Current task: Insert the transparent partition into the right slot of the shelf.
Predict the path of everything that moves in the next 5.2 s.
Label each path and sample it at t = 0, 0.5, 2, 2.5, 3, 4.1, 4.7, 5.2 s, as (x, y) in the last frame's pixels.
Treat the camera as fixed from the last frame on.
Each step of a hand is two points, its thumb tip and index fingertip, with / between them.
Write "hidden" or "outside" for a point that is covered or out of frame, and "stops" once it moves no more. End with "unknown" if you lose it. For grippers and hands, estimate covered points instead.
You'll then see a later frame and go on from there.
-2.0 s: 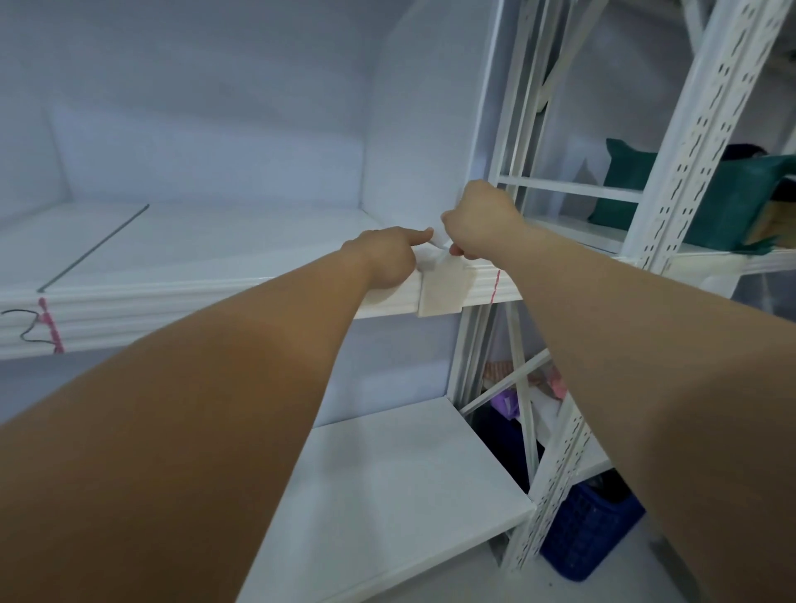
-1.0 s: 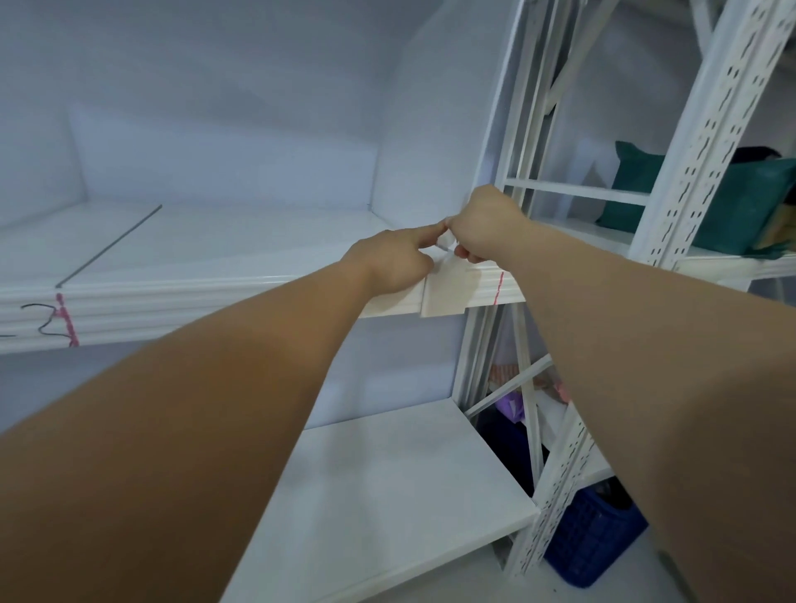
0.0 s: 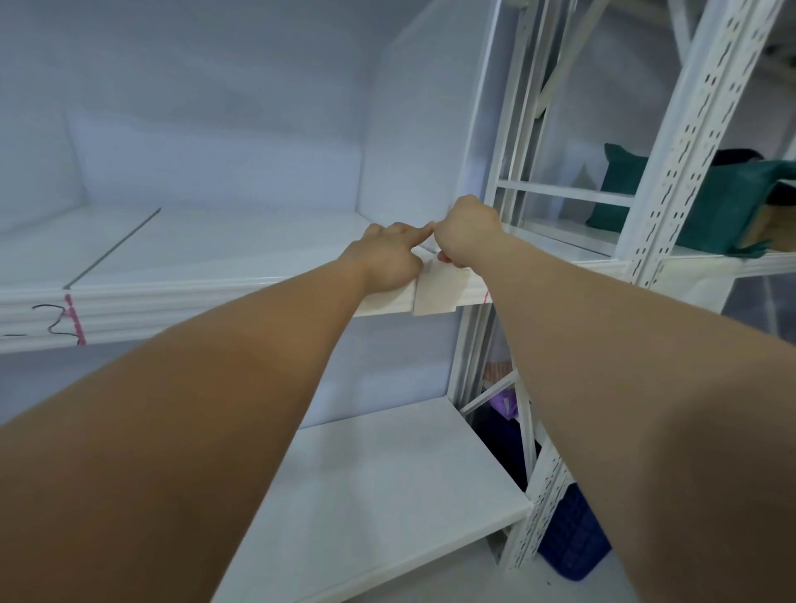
transparent partition with white clip: (420, 124) (422, 122) (409, 130) (412, 120) (414, 121) (408, 113) (409, 127) (428, 138)
left hand: (407, 258)/(431, 222) (413, 260)/(429, 225) (424, 251)/(419, 217) (436, 282)/(420, 250) (436, 283)/(425, 229) (419, 314)/(416, 262) (430, 301)/(419, 274) (437, 295)/(412, 253)
right hand: (451, 227)/(451, 230) (440, 228)/(446, 236) (457, 131)/(464, 146) (452, 161)/(457, 175) (451, 163)/(462, 183) (455, 316)/(432, 242) (428, 310)/(426, 256) (441, 310)/(443, 254)

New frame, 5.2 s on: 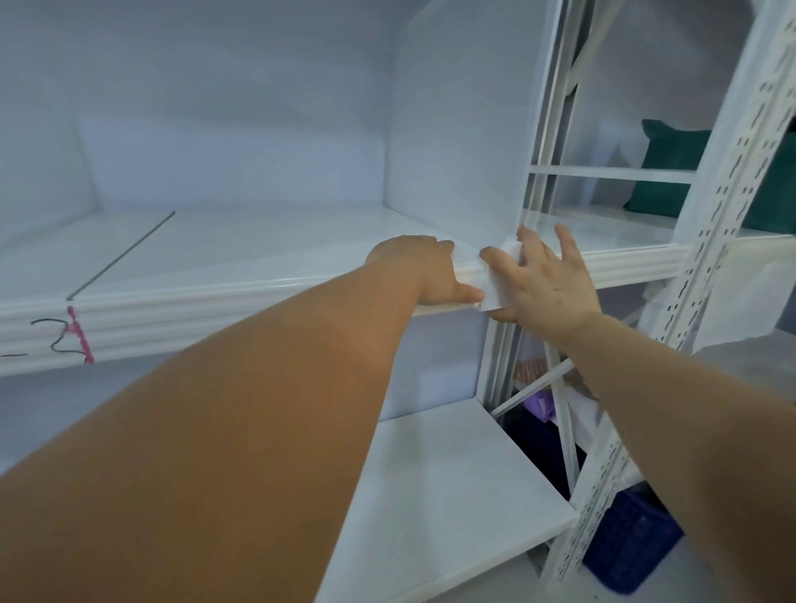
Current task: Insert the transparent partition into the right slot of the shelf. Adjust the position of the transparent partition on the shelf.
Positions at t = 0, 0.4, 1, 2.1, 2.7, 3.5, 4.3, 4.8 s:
transparent partition with white clip: (37, 124) (37, 124) (37, 124) (37, 124) (37, 124) outside outside outside
left hand: (481, 291)/(447, 245) (478, 292)/(448, 249) (477, 289)/(451, 249) (448, 245)/(447, 260) (93, 217)/(134, 189) outside outside outside
right hand: (482, 308)/(483, 245) (504, 312)/(500, 248) (540, 303)/(549, 245) (559, 286)/(563, 254) (198, 244)/(207, 240) outside outside (5, 382)/(23, 293)

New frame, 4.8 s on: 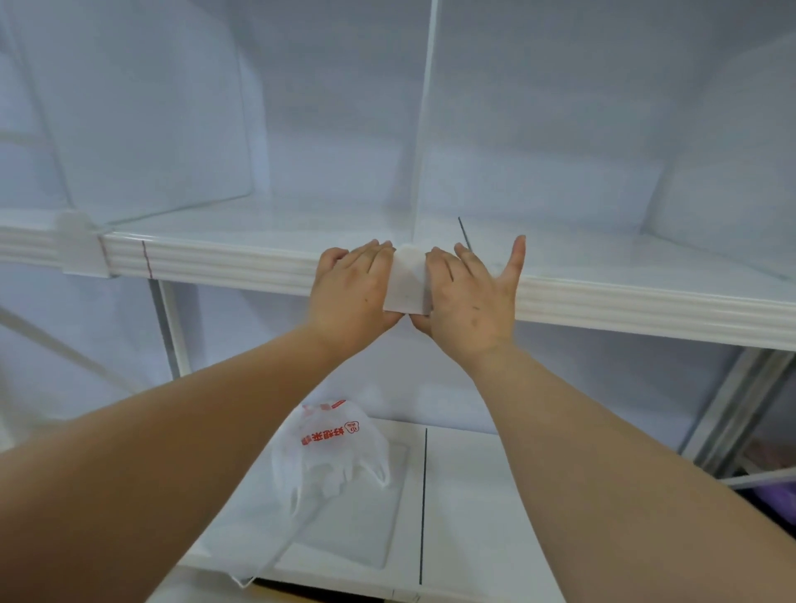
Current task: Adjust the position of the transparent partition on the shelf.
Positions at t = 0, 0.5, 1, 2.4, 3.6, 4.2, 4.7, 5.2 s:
transparent partition with white clip: (420, 118) (435, 126) (462, 145) (453, 140) stops
transparent partition with white clip: (147, 99) (147, 99) (147, 99) (147, 99) (139, 112) (133, 108) (131, 110) (140, 107)
left hand: (393, 314)/(375, 259) (407, 317)/(390, 258) (427, 322)/(415, 263) (310, 224)/(337, 206) (116, 223)/(50, 217) (110, 221)/(55, 220) (109, 227)/(68, 218) (101, 223)/(79, 223)
right hand: (419, 314)/(440, 262) (470, 321)/(475, 230) (489, 303)/(496, 265) (332, 229)/(337, 208) (178, 272)/(209, 232) (176, 267)/(200, 227) (175, 267)/(201, 225) (178, 264)/(211, 235)

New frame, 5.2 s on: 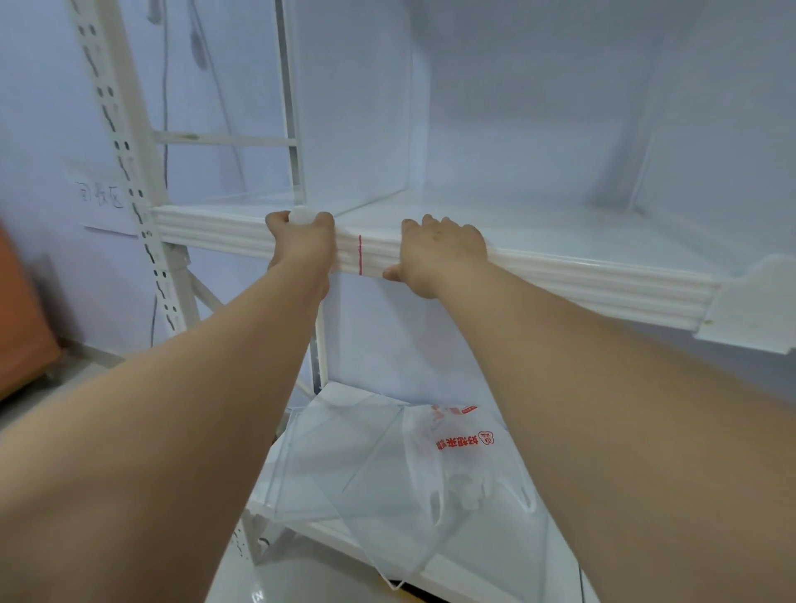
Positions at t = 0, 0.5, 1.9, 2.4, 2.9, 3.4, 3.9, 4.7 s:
transparent partition with white clip: (354, 99) (390, 100) (383, 100) (388, 108) (387, 100) (384, 63) (384, 63) (388, 79)
left hand: (321, 218)/(296, 217) (359, 226)/(330, 219) (371, 261)/(320, 218) (345, 150)/(352, 159) (341, 173)/(339, 179) (395, 239)/(404, 241) (398, 212)/(379, 169) (344, 198)/(335, 168)
right hand: (386, 261)/(413, 231) (386, 261)/(411, 230) (384, 264)/(410, 231) (388, 261)/(412, 233) (387, 260)/(412, 229) (409, 267)/(419, 256) (481, 250)/(466, 247) (427, 236)/(441, 222)

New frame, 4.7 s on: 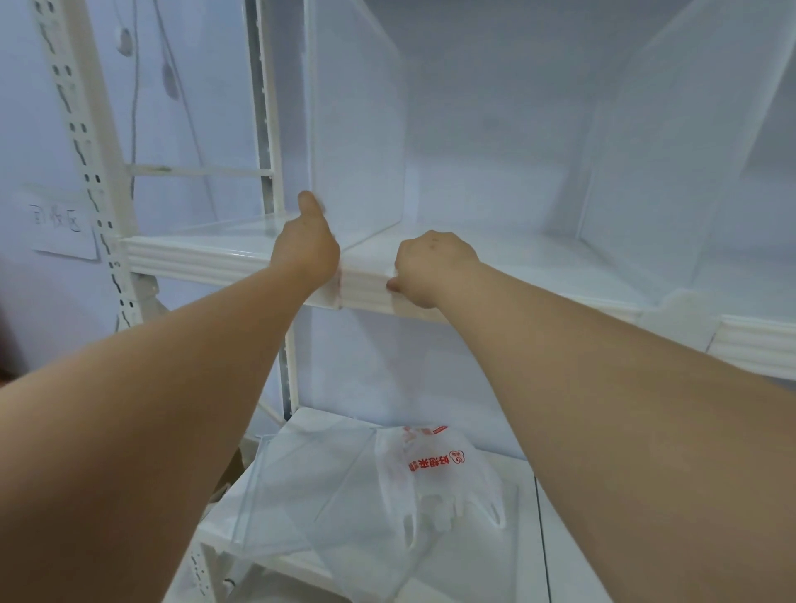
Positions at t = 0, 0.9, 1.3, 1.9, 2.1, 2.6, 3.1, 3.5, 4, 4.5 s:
left hand: (317, 233)/(308, 205) (331, 232)/(316, 214) (328, 233)/(320, 220) (311, 220)/(315, 209) (322, 232)/(318, 217) (313, 217)/(314, 220) (338, 246)/(301, 201) (397, 258)/(412, 252) (537, 257)/(563, 262) (671, 289)/(639, 260)
right hand: (394, 270)/(407, 256) (403, 266)/(406, 254) (403, 267)/(406, 259) (403, 270)/(408, 261) (403, 268)/(407, 257) (403, 270)/(408, 259) (405, 268)/(409, 257) (421, 301)/(415, 263) (554, 273)/(544, 243) (707, 211)/(726, 207)

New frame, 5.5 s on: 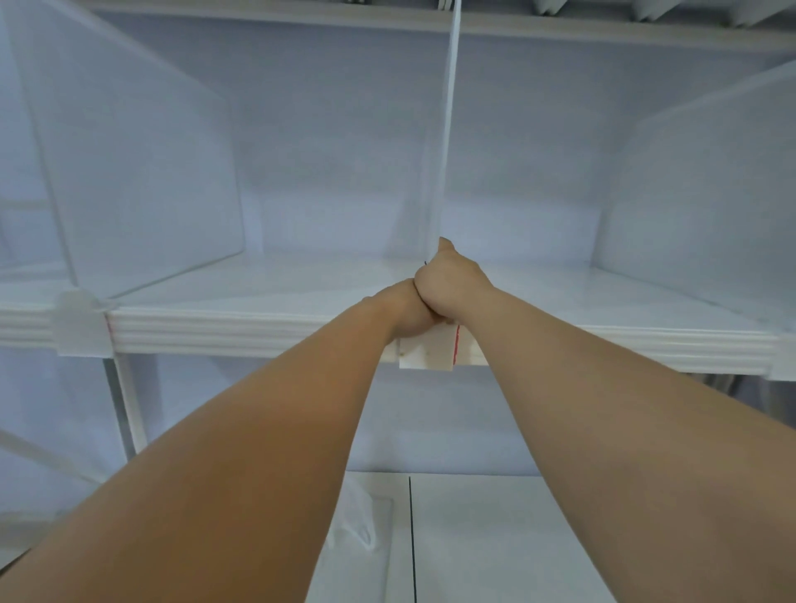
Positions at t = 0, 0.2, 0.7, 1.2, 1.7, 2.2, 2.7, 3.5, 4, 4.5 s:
transparent partition with white clip: (439, 155) (434, 154) (435, 156) (433, 149) (441, 149) (439, 149) (431, 151) (423, 181) stops
left hand: (462, 312)/(459, 309) (452, 312)/(445, 313) (448, 312)/(441, 313) (434, 317)/(441, 318) (444, 318)/(439, 322) (431, 316)/(430, 317) (447, 319)/(442, 323) (533, 262)/(550, 250) (775, 321)/(781, 306) outside/(774, 328)
right hand: (427, 274)/(431, 247) (429, 280)/(429, 259) (431, 282)/(428, 276) (428, 278)/(427, 294) (430, 272)/(459, 233) (428, 274)/(451, 245) (427, 274)/(444, 251) (544, 291)/(526, 288) outside/(788, 261) outside

